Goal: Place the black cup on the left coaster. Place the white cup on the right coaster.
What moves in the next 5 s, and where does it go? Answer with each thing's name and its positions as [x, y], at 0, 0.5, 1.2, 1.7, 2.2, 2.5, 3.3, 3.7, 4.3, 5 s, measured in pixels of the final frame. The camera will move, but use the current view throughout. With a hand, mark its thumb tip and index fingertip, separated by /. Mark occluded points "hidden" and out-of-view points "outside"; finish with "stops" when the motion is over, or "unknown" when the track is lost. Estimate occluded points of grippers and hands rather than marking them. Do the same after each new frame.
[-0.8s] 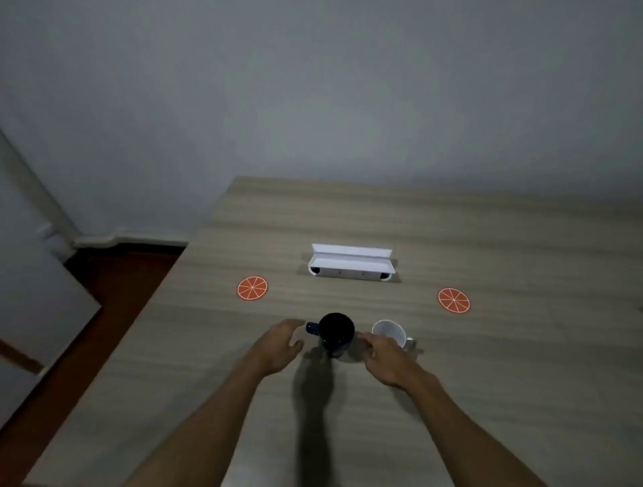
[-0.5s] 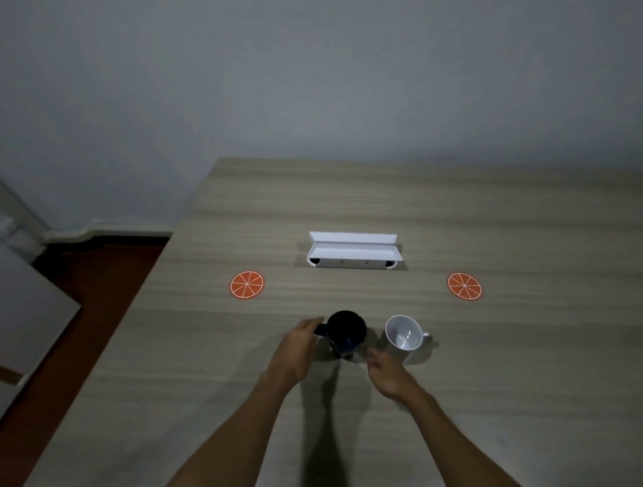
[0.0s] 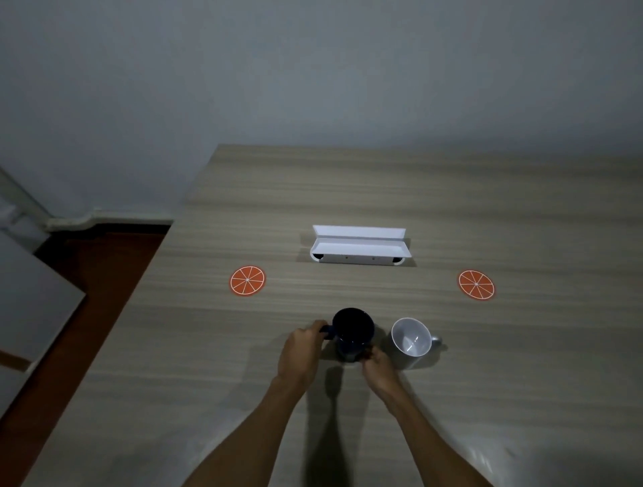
black cup: [353, 333] [333, 292] [250, 256] [241, 261] stops
white cup: [410, 341] [410, 341] [410, 341] [410, 341] [410, 341] [410, 341] [410, 341] [410, 342] [447, 271] [491, 267]
left hand: [322, 332]/[328, 327] [300, 295]/[305, 290] [221, 260]/[225, 252] [215, 266]/[220, 258] [205, 252]/[199, 232] [237, 220]/[231, 207] [380, 349]/[377, 351] [391, 343]/[401, 353] [416, 258]/[426, 279] [475, 260]/[479, 272]
right hand: [365, 363]/[352, 352] [364, 324]/[348, 304] [271, 278]/[258, 267] [255, 280]/[242, 274] [266, 248]/[266, 240] [290, 217]/[297, 203] [440, 349]/[426, 335] [442, 343]/[437, 341] [482, 277]/[479, 273] [521, 267]/[516, 262]

